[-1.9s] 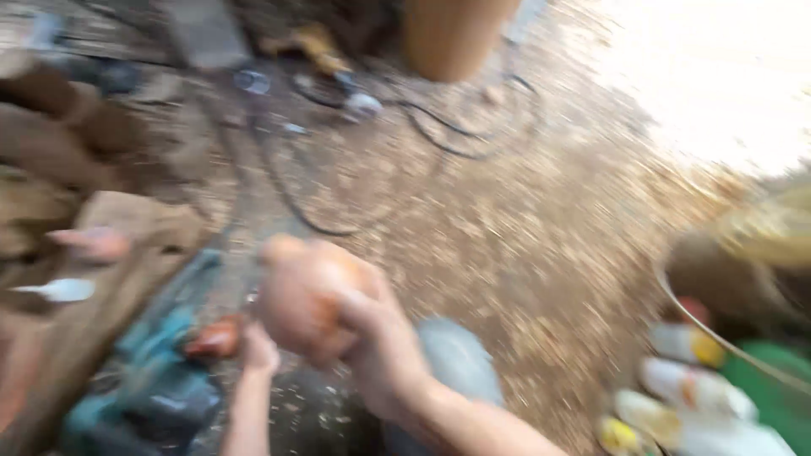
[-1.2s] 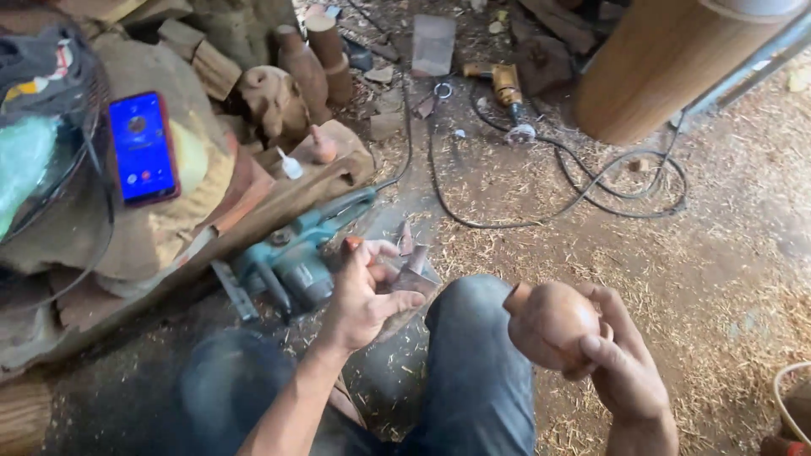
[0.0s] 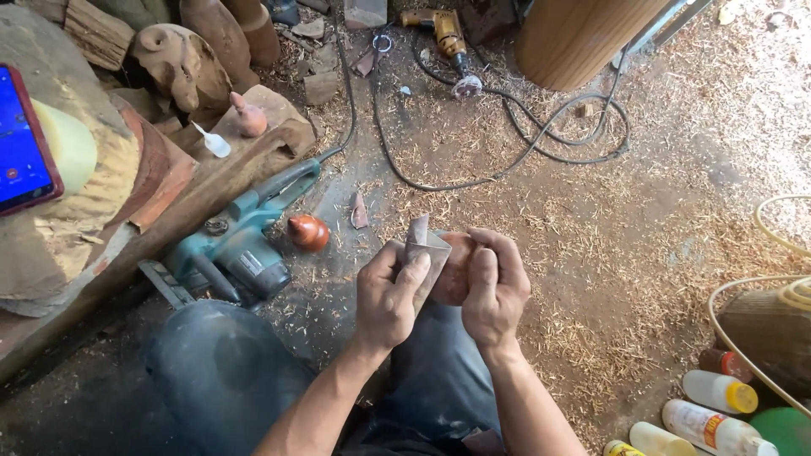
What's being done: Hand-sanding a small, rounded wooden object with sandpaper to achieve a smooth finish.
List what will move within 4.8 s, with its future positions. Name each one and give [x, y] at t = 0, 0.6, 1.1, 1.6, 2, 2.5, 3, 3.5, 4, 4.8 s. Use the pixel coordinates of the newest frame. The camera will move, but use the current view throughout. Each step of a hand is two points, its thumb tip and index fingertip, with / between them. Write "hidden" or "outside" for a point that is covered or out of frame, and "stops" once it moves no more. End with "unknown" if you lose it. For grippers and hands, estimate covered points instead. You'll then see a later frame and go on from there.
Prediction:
small rounded wooden pot: [454, 269] [434, 255] [443, 248] [440, 242] [437, 245] [448, 244] [456, 240] [447, 231] [438, 234] [464, 299]
folded pale gray sandpaper: [424, 253] [410, 213] [418, 216] [429, 246] [419, 202] [425, 240] [442, 235] [433, 218] [419, 187] [392, 241]
left hand: [424, 259]/[421, 281] [432, 221]/[415, 230] [434, 216]/[418, 228] [441, 234]/[424, 229] [439, 210]/[421, 225] [440, 229]/[424, 223] [454, 231]/[438, 238] [441, 216]/[430, 211] [440, 200]/[418, 212] [382, 217]/[407, 206]
right hand: [490, 250]/[473, 229] [454, 226]/[445, 217] [459, 222]/[450, 212] [465, 216]/[452, 206] [465, 222]/[452, 211] [483, 219]/[466, 208] [488, 223]/[477, 214] [471, 203]/[467, 201] [461, 205]/[458, 200] [485, 324]/[494, 255]

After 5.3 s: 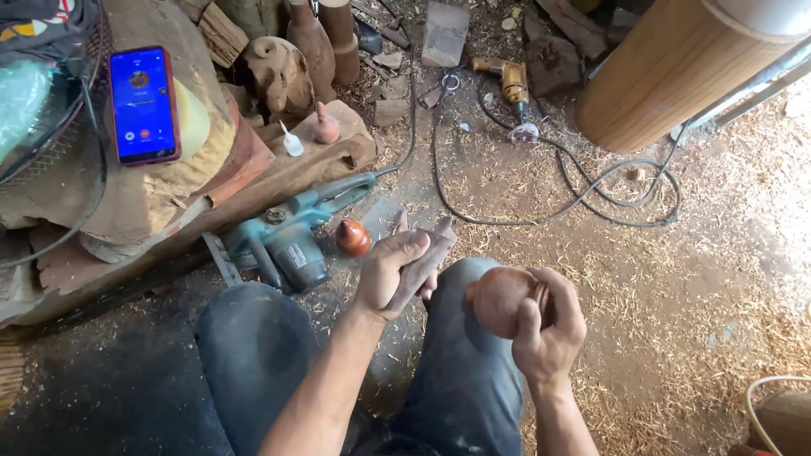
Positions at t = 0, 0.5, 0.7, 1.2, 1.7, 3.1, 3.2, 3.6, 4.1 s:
small rounded wooden pot: [504, 301] [489, 281] [500, 287] [498, 291] [499, 285] [507, 277] [509, 283] [502, 283] [497, 284]
folded pale gray sandpaper: [424, 262] [463, 269] [478, 264] [468, 280] [488, 280] [495, 276] [493, 260] [489, 262] [481, 236]
left hand: [423, 240]/[437, 254] [473, 248]/[457, 269] [501, 260]/[479, 270] [473, 264]/[473, 277] [505, 268]/[490, 286] [510, 276]/[496, 275] [505, 258]/[497, 250] [496, 261]/[497, 255] [490, 243]/[483, 244]
right hand: [527, 300]/[534, 274] [485, 296]/[500, 251] [483, 296]/[502, 246] [547, 282]/[524, 264] [524, 267]/[517, 265] [513, 272]/[521, 252] [505, 273]/[513, 252] stops

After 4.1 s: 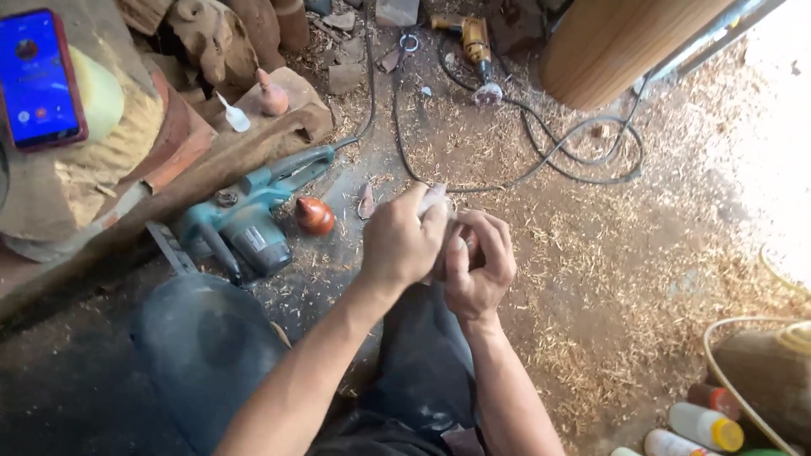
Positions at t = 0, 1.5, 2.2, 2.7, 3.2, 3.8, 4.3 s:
folded pale gray sandpaper: [432, 201] [441, 195] [430, 244] [424, 225] [421, 210] [442, 226] [435, 211]
left hand: [441, 208]/[435, 209] [451, 210]/[436, 218] [436, 229]/[430, 243] [435, 221]/[430, 242] [427, 218]/[424, 236] [449, 230]/[446, 222] [441, 223]/[429, 229]
right hand: [457, 233]/[462, 214] [466, 252]/[483, 226] [483, 243]/[486, 220] [472, 244]/[480, 219] [466, 255]/[471, 231] [471, 235]/[464, 230] [456, 231]/[454, 223]

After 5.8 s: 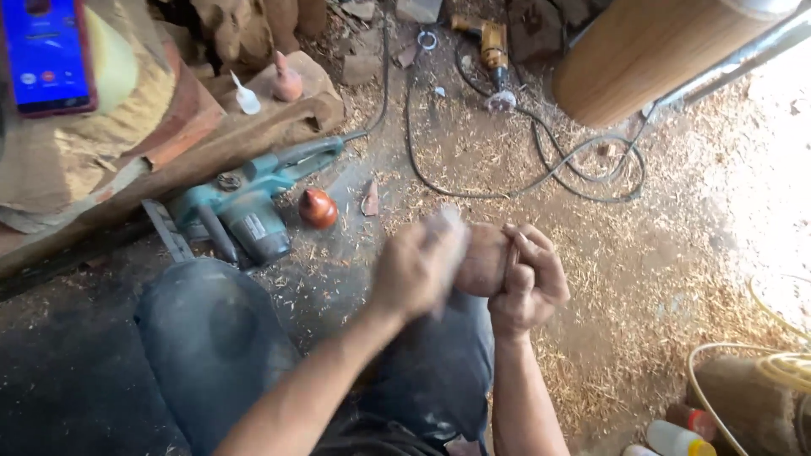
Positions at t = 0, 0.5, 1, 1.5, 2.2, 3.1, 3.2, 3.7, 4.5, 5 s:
folded pale gray sandpaper: [445, 241] [458, 208] [425, 214] [456, 241] [455, 227] [462, 199] [459, 211] [465, 210] [465, 246] [465, 215]
left hand: [457, 231]/[456, 241] [466, 225]/[454, 232] [439, 194]/[426, 212] [466, 246]/[442, 262] [458, 216]/[442, 245] [469, 206]/[449, 228] [467, 214]/[450, 238] [467, 202]/[450, 226] [488, 241]/[464, 259] [477, 222]/[453, 242]
right hand: [515, 256]/[512, 239] [492, 244]/[501, 236] [500, 246]/[504, 232] [491, 236]/[493, 225] [489, 237]/[493, 224] [489, 240]/[495, 227] [493, 239]/[497, 226] stops

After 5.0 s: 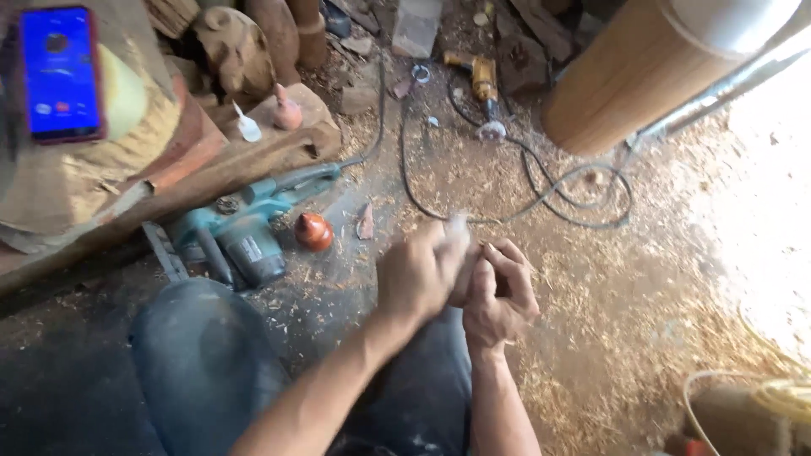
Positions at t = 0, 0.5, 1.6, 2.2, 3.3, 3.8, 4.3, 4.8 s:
small rounded wooden pot: [466, 271] [468, 271] [474, 284] [477, 287] [474, 292] [457, 300] [471, 299] [490, 289]
folded pale gray sandpaper: [454, 237] [461, 231] [459, 272] [465, 269] [469, 241] [464, 221] [451, 314] [340, 314]
left hand: [465, 244]/[443, 262] [467, 233]/[446, 249] [464, 275]/[454, 282] [476, 273]/[455, 285] [476, 256]/[456, 261] [468, 242]/[456, 251] [454, 322]/[448, 318] [442, 399]/[440, 398]
right hand: [485, 257]/[490, 246] [483, 262]/[491, 250] [499, 292]/[503, 252] [479, 289]/[493, 277] [471, 297]/[499, 271] [441, 303]/[477, 273] [504, 328]/[514, 278] [530, 301]/[537, 270]

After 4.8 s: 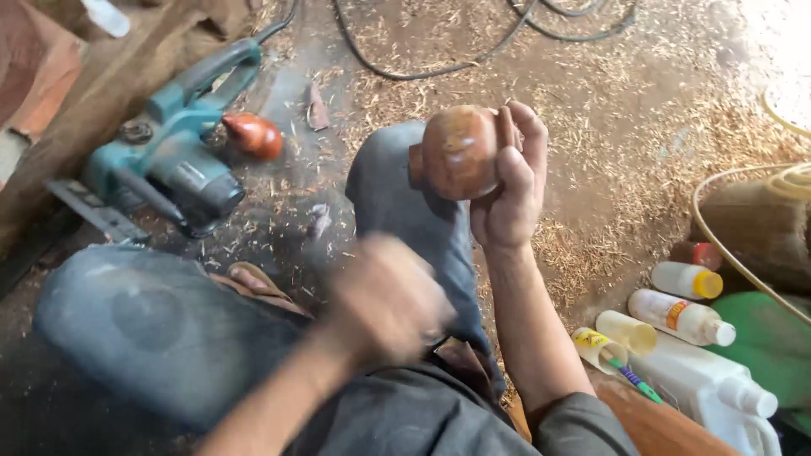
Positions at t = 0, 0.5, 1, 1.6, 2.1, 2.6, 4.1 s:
small rounded wooden pot: [459, 152] [450, 173] [439, 149] [428, 141] [428, 141] [435, 157] [404, 182]
dark brown sandpaper piece: [461, 361] [466, 373] [379, 144] [425, 154] [408, 146] [403, 115] [385, 78]
left hand: [424, 292]/[423, 289] [440, 364]/[445, 358] [390, 151]/[384, 126] [426, 177]/[393, 192] [426, 145]/[406, 159] [421, 115]/[415, 111] [412, 73]/[389, 100]
right hand: [509, 153]/[514, 111] [488, 201]/[495, 136] [474, 129]/[487, 115] [476, 125]/[482, 115] [463, 120]/[475, 112] [437, 149]/[457, 118] [423, 200]/[436, 136]

